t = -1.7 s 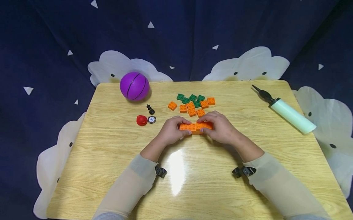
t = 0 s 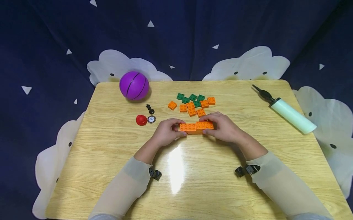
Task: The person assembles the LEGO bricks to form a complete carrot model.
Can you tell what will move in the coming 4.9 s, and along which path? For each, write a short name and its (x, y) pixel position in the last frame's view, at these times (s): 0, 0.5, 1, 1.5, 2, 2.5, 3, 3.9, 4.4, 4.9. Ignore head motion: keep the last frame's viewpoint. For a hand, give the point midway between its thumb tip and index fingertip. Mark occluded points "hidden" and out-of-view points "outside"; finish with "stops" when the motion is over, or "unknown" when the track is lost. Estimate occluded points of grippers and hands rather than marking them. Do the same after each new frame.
orange square brick: (172, 105) (172, 105) (172, 105) (172, 105) (172, 105) (172, 105) (172, 106) (172, 112) (174, 115) (177, 119)
left hand: (187, 129) (187, 129) (181, 127) (177, 115) (175, 110) (175, 105) (174, 106) (173, 112) (176, 115) (180, 119)
right hand: (203, 126) (209, 127) stops

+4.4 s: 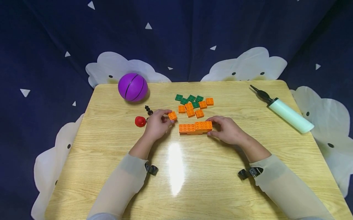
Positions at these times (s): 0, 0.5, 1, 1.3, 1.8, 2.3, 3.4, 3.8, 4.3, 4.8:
orange square brick: (173, 116) (176, 120) (181, 125) stops
left hand: (174, 116) (178, 120) (183, 125) (184, 127) (185, 127) (185, 128) (185, 125) (183, 119) (182, 113) (182, 109)

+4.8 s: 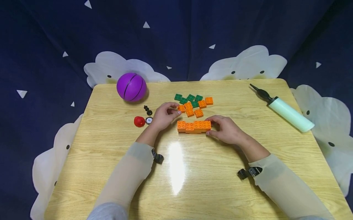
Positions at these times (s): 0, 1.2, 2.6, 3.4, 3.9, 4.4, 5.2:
orange square brick: (181, 109) (181, 110) (180, 114) (186, 120) (189, 123) stops
left hand: (181, 109) (182, 110) (181, 113) (188, 119) (191, 123) stops

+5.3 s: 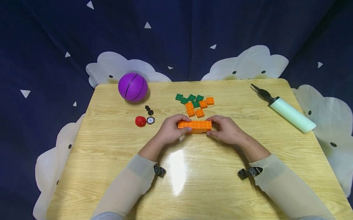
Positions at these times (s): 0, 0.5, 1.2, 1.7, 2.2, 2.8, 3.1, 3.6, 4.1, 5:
orange square brick: (191, 112) (191, 112) (191, 112) (191, 112) (191, 112) (191, 112) (191, 112) (185, 113) (181, 114) (178, 114)
left hand: (193, 125) (193, 125) (190, 119) (189, 114) (188, 112) (190, 112) (191, 113) (188, 115) (184, 115) (180, 115)

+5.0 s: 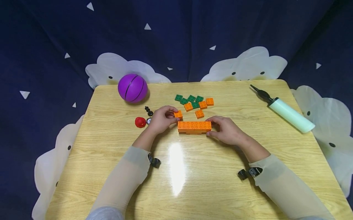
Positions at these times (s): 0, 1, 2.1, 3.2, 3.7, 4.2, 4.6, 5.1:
orange square brick: (178, 115) (177, 114) (185, 121) stops
left hand: (180, 116) (179, 114) (187, 122) (189, 124) (189, 125) (189, 125) (189, 125) (188, 122)

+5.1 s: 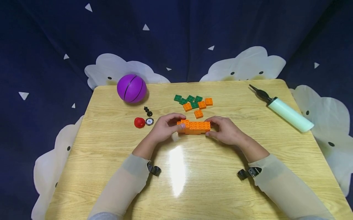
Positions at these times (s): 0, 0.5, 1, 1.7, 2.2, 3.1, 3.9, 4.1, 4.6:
left hand: (187, 122) (185, 114) (185, 110) (188, 108) stops

